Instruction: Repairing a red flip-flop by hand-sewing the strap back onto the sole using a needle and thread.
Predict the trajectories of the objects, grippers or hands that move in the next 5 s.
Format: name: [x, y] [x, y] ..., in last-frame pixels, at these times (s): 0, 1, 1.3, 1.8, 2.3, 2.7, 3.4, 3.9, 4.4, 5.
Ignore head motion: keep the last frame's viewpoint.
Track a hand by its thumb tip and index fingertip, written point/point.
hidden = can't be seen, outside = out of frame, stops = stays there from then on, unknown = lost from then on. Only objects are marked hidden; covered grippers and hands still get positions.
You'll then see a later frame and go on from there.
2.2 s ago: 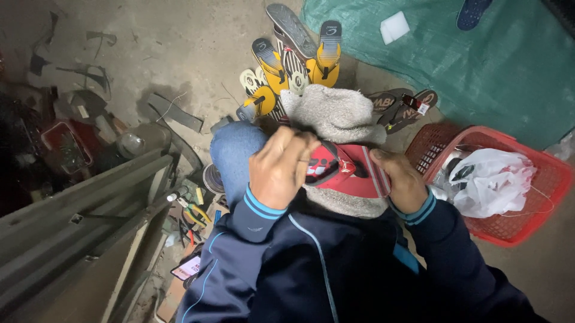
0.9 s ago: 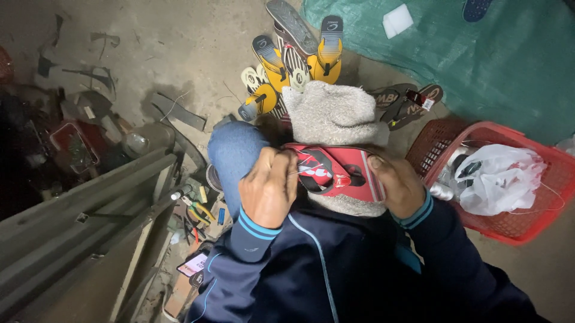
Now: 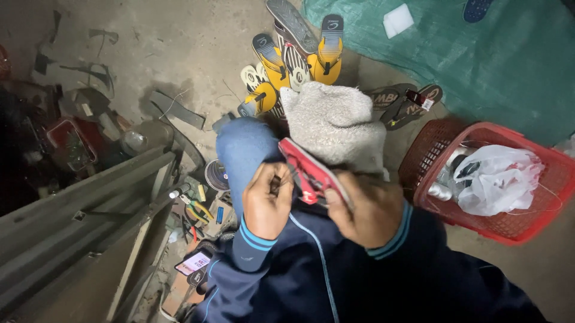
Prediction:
red flip-flop: [313, 175] [307, 188] [308, 188] [330, 182] [328, 190] [319, 195] [322, 175] [350, 147] [358, 148] [328, 158]
sewing awl: [277, 182] [276, 186] [278, 184] [247, 191] [230, 212] [240, 227] hidden hidden hidden hidden
left hand: [289, 172]/[287, 181] [280, 185]/[283, 183] [282, 182]/[285, 180] [263, 181]/[273, 161] [255, 193]/[262, 168] [261, 209]/[255, 174] [232, 202]/[227, 187] [230, 220]/[231, 220] [244, 230]/[245, 231] [269, 236]/[265, 238]
right hand: [327, 193]/[334, 178] [324, 244]/[336, 187] [326, 241]/[346, 226] [408, 187]/[401, 204] [409, 195]/[393, 199] [415, 157]/[406, 146] [343, 178]/[341, 153] [363, 164]/[376, 141] [371, 166]/[385, 145] [345, 167]/[351, 146]

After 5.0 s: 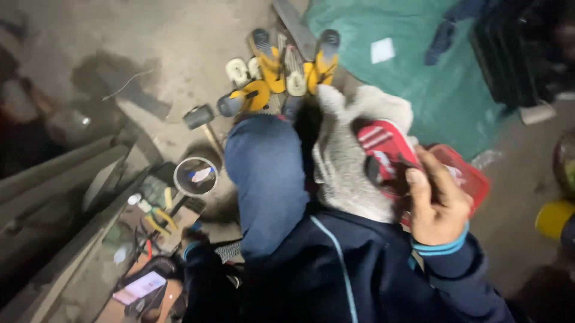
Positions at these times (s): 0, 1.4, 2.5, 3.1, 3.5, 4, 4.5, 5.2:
red flip-flop: [392, 161] [426, 163] [423, 166] [415, 164] [413, 163] [413, 164] [424, 183] [373, 186]
blue lighter: hidden [333, 179] [314, 170] [332, 178] [331, 178] [336, 176] [300, 170] [278, 179]
sewing awl: hidden hidden hidden [345, 159] [342, 158] [346, 158] [320, 187] [304, 201]
left hand: [237, 246]/[229, 248] [385, 178]/[390, 174] [365, 172]/[361, 167] [371, 159]/[375, 181] [363, 159]/[362, 190] [366, 157]/[368, 188] [355, 174]/[352, 159] [339, 182]/[335, 183]
right hand: [415, 171]/[421, 152] [422, 180]/[437, 155] [418, 183]/[435, 156] [409, 183]/[430, 154] [410, 185]/[427, 155] [409, 185]/[426, 156] [455, 174]/[432, 155] [395, 197]/[389, 159]

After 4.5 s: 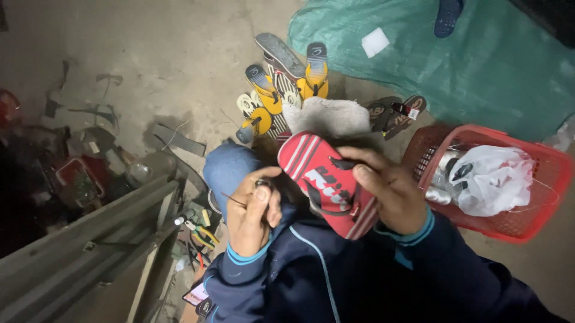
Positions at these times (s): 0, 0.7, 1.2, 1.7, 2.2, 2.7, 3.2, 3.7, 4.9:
red flip-flop: [330, 184] [295, 193] [292, 197] [306, 160] [289, 183] [310, 195] [303, 164] [298, 168] [296, 167]
blue lighter: [263, 185] [246, 196] [242, 195] [300, 213] [256, 216] [253, 205] [293, 188] [294, 189] [282, 195]
sewing awl: [236, 201] [231, 214] [229, 212] hidden hidden hidden hidden hidden hidden
left hand: [265, 185]/[277, 170] [263, 193]/[266, 194] [260, 190]/[261, 198] [319, 211]/[298, 182] [277, 213]/[271, 208] [276, 200]/[267, 183] [305, 183]/[306, 203] [291, 177]/[304, 200] [268, 182]/[297, 189]
right hand: [356, 170]/[339, 154] [309, 201]/[302, 166] [304, 199]/[288, 177] [316, 182]/[311, 161] [333, 193]/[321, 189] [336, 187]/[333, 185] [334, 184]/[326, 183] [313, 200]/[308, 198] [330, 191]/[328, 191]

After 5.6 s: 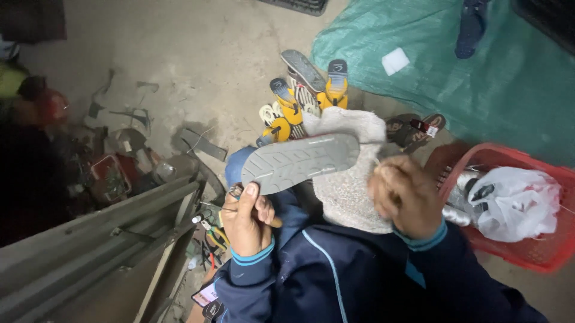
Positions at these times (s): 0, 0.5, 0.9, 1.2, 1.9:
red flip-flop: [301, 163] [311, 164] [312, 163] [309, 175] [296, 186]
blue lighter: [236, 192] [308, 229] [297, 229] [312, 225] [303, 222]
sewing awl: [226, 209] [261, 228] [294, 246] hidden hidden
left hand: [251, 185]/[247, 194] [316, 216]/[312, 203] [323, 216]/[303, 194] [335, 222]/[319, 196] [324, 223]/[327, 214]
right hand: [385, 171]/[372, 167] [336, 220]/[317, 194] [358, 195]/[350, 196] [358, 201]/[346, 189] [341, 212]/[349, 192]

